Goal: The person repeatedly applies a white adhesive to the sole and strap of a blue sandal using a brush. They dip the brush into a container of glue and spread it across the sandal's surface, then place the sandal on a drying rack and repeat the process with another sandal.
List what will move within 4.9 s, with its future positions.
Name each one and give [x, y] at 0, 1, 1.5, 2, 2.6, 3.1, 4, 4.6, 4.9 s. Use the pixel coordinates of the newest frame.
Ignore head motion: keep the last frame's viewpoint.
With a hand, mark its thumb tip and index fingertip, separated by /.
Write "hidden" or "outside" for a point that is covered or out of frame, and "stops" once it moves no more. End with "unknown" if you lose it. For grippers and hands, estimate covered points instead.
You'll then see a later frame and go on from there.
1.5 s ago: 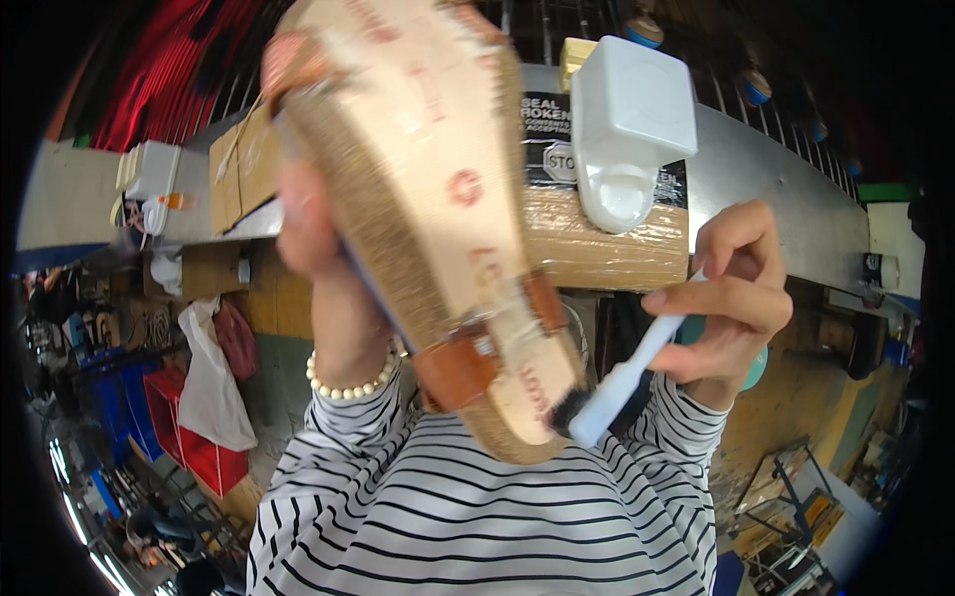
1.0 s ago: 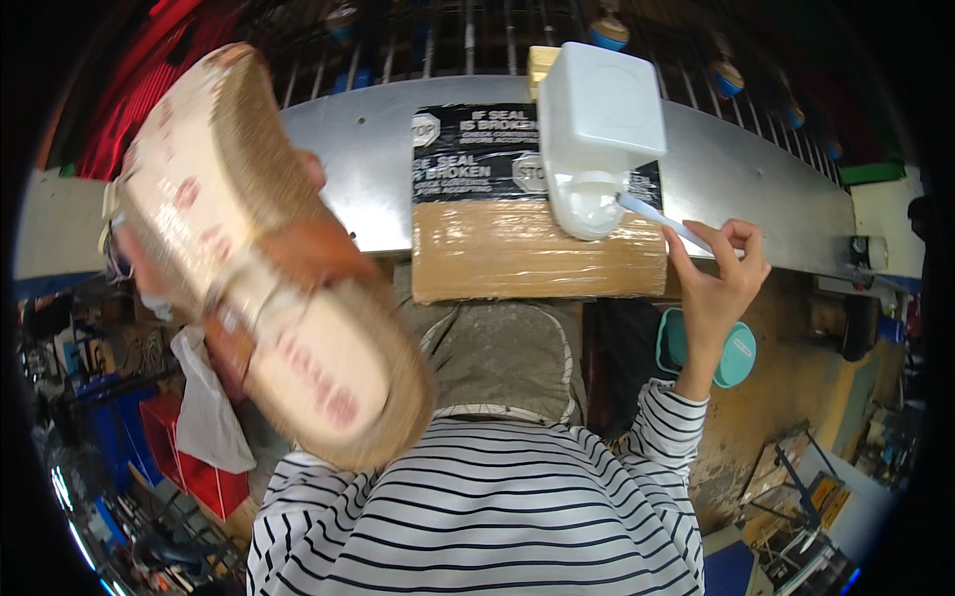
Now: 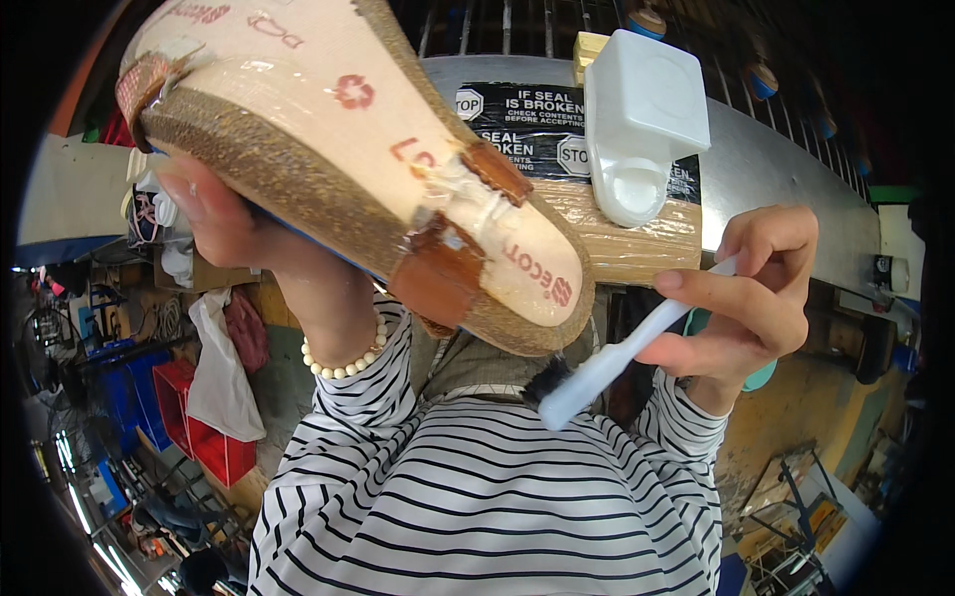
pale blue brush with black bristles: [627, 352] [633, 313] [675, 358] [659, 341] [691, 223] [727, 191] [752, 295] [750, 287] [732, 343]
brown-strapped sandal on dark blue last: [366, 171] [462, 206] [478, 190] [513, 194] [233, 174] [570, 198] [609, 189] [634, 205] [620, 204]
left hand: [165, 197]/[232, 102] [314, 126]/[380, 115] [312, 113]/[421, 59] [343, 165]/[471, 83] [288, 118]/[211, 65] [516, 231]/[444, 3] [598, 175]/outside [603, 104]/outside [643, 94]/outside
right hand: [615, 366]/[675, 261] [627, 336]/[660, 248] [642, 360]/[670, 282] [663, 325]/[698, 268] [711, 237]/[727, 232] [740, 234]/[801, 169] [752, 273]/[807, 213] [734, 288]/[798, 211] [716, 345]/[789, 264]

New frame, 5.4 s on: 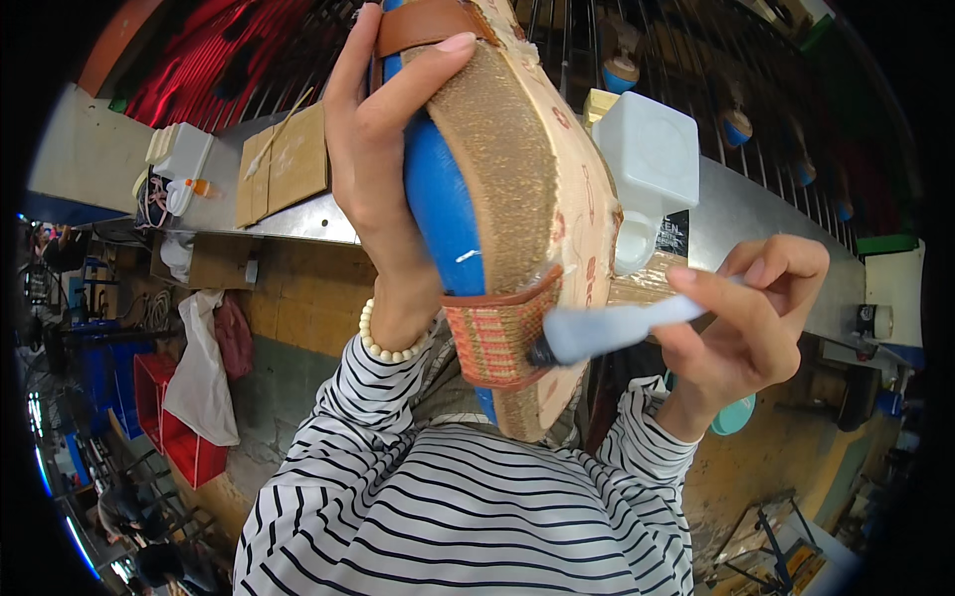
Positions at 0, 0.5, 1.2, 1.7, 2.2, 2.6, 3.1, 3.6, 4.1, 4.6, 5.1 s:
pale blue brush with black bristles: [630, 323] [632, 383] [651, 274] [609, 318] [588, 355] [604, 331] [607, 226] [767, 192] [753, 237] [751, 245] [744, 239]
brown-strapped sandal on dark blue last: [507, 209] [519, 224] [383, 184] [442, 178] [456, 196] [466, 209] [514, 226] [364, 125] [466, 37] [481, 29] [470, 34]
brown-strapped sandal on bright blue last: [619, 63] [619, 63] [619, 63] [619, 63] [619, 63] [619, 63] [619, 63] [619, 63] [619, 63] [619, 63] [646, 4]
left hand: [531, 156]/[432, 53] [547, 142]/[470, 55] [318, 151]/[281, 80] [457, 111]/[339, 54] [499, 228]/[376, 80] [495, 179]/[406, 71] [532, 176]/[492, 120] [298, 136]/[380, 77] [449, 37]/[482, 45] [472, 21]/[485, 39] [600, 90]/[590, 53]
right hand: [626, 335]/[689, 267] [630, 362]/[695, 299] [668, 280]/[682, 277] [597, 326]/[661, 264] [590, 351]/[643, 285] [599, 337]/[653, 278] [637, 247]/[672, 212] [761, 214]/[767, 217] [752, 254]/[750, 256] stops

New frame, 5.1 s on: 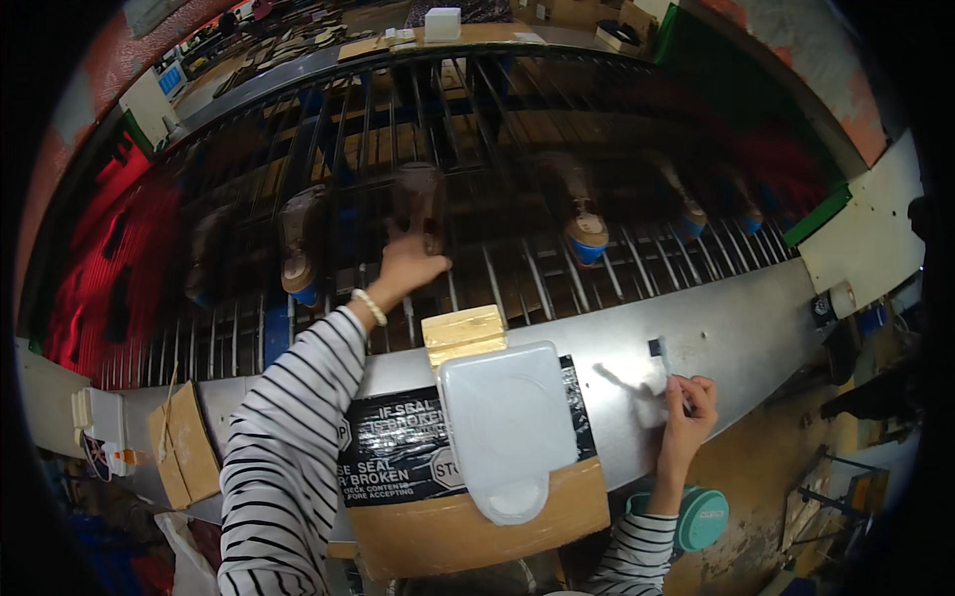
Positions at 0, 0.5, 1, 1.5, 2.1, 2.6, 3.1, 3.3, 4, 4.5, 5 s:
pale blue brush with black bristles: [661, 365] [669, 349] [569, 491] [577, 491] outside outside outside outside outside outside outside
brown-strapped sandal on bright blue last: [418, 209] [175, 400] [187, 584] outside outside outside outside outside outside outside outside
left hand: [448, 264]/[427, 216] [167, 426]/[198, 355] [161, 567]/[191, 507] outside outside/[358, 558] outside/[396, 590] outside outside outside outside outside/[368, 595]
right hand: [668, 384]/[673, 384] [674, 371]/[672, 369] [590, 494]/[595, 489] [597, 496]/[610, 486] outside outside outside outside outside outside outside

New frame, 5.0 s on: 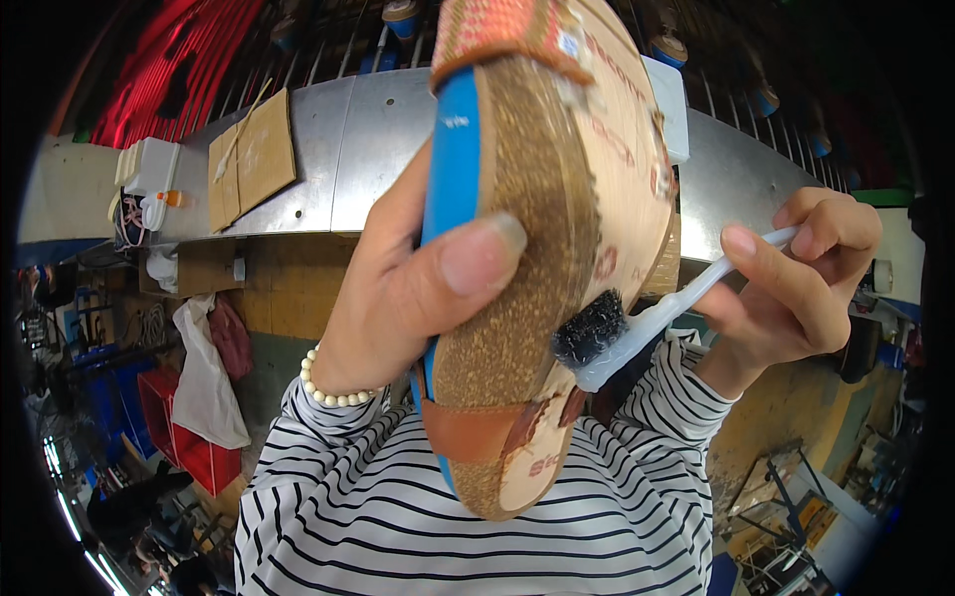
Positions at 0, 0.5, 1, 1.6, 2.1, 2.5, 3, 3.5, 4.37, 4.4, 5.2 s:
pale blue brush with black bristles: [664, 313] [665, 300] [658, 301] [663, 220] [686, 303] [663, 261] [670, 316] [664, 358] [652, 370] [637, 347] [687, 223]
brown-strapped sandal on bright blue last: [530, 246] [493, 213] [502, 212] [326, 187] [449, 183] [491, 201] [459, 194] [413, 177] [486, 226] [489, 229] [240, 26]
left hand: [478, 246]/[509, 113] [400, 73]/[398, 5] [355, 77]/[366, 11] [189, 126]/[250, 44] [257, 31]/[357, 24] [304, 66]/[382, 1] [308, 133]/[347, 45] [229, 117]/[217, 62] [246, 152]/[383, 73] [252, 150]/[382, 72] [77, 182]/[109, 66]
right hand: [645, 310]/[724, 232] [668, 309]/[713, 223] [646, 303]/[706, 224] [673, 235]/[690, 223] [678, 307]/[708, 252] [663, 299]/[728, 203] [666, 354]/[717, 247] [644, 362]/[705, 266] [632, 362]/[673, 274] [631, 340]/[673, 258] [693, 237]/[716, 228]

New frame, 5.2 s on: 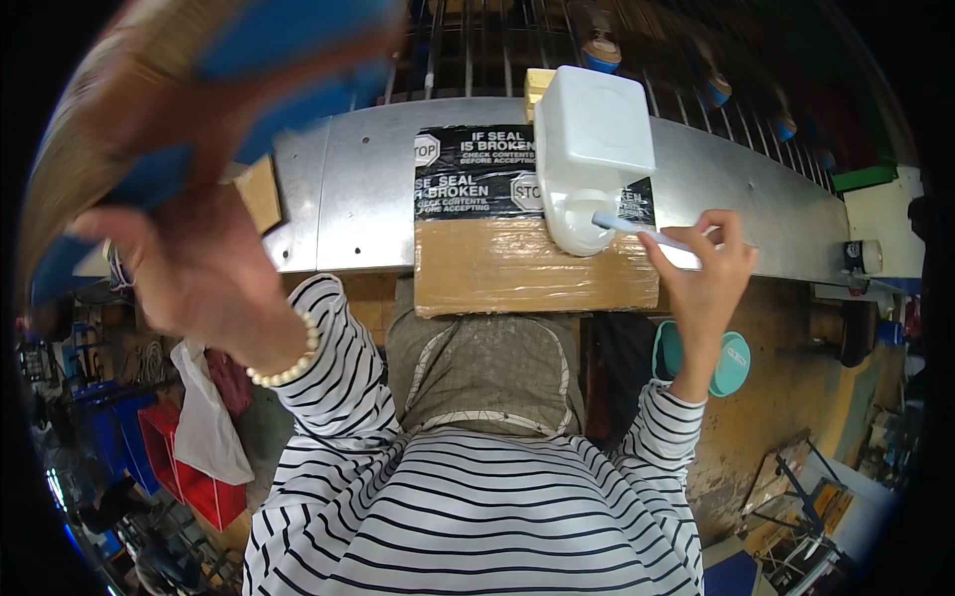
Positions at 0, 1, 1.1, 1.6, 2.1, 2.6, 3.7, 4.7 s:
pale blue brush with black bristles: [639, 229] [605, 236] [619, 208] [658, 321] [654, 224] [656, 343] [662, 282] [633, 351]
brown-strapped sandal on bright blue last: [194, 104] [458, 239] [471, 253] [522, 269] [523, 244] [526, 299] [458, 234] [499, 244]
left hand: [82, 239]/[95, 138] [363, 283]/[259, 100] [405, 310]/[276, 105] [488, 335]/[375, 92] [476, 262]/[337, 51] [679, 302]/[537, 147] [459, 162]/[295, 72] [538, 169]/[403, 74]
right hand: [647, 242]/[669, 230] [598, 264]/[682, 184] [624, 243]/[706, 172] [663, 290]/[734, 210] [663, 253]/[731, 186] [638, 341]/[703, 247] [658, 285]/[674, 260] [612, 340]/[673, 270]

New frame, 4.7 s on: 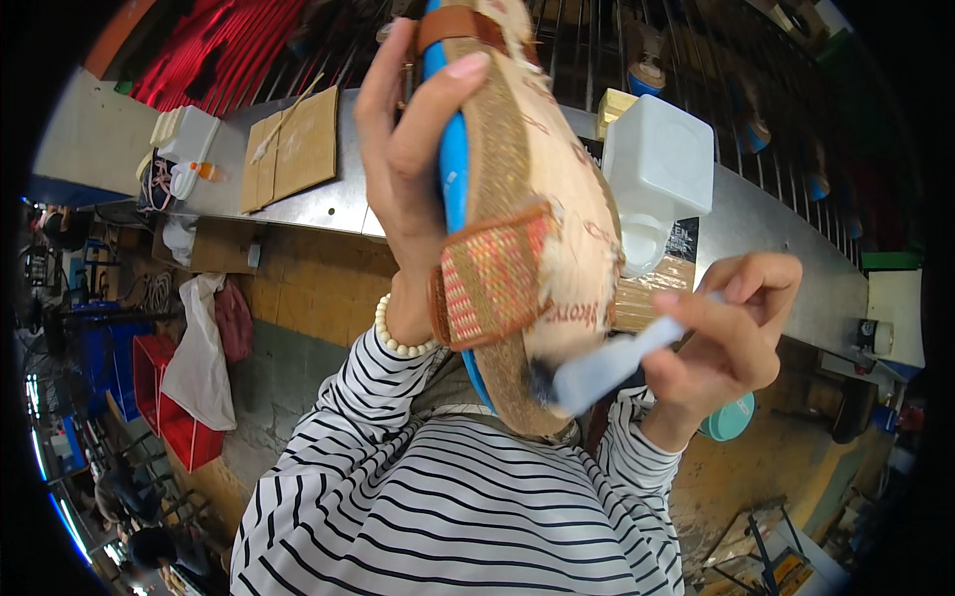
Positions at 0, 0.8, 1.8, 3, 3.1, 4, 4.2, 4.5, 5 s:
pale blue brush with black bristles: [624, 355] [605, 339] [644, 323] [745, 254] [744, 255] [748, 263] [750, 257] [755, 249] [677, 270]
brown-strapped sandal on bright blue last: [515, 223] [501, 242] [562, 329] [507, 31] [518, 24] [383, 21] stops
buckled brown sandal on dark blue last: [646, 67] [646, 67] [646, 67] [646, 67] [646, 67] [617, 41] [579, 2] [410, 136] [348, 179]
left hand: [565, 166]/[457, 53] [552, 167]/[471, 60] [502, 465]/[622, 376] [484, 54]/[508, 65] [472, 47]/[498, 62] [623, 51]/[629, 50] outside [356, 99]/[464, 68] [301, 157]/[391, 110]
right hand: [606, 341]/[676, 283] [613, 340]/[669, 278] [645, 327]/[673, 234] [745, 269]/[748, 271] [744, 272]/[747, 274] [748, 284]/[750, 283] [748, 277]/[750, 277] [755, 271]/[753, 270] [691, 288]/[701, 271]

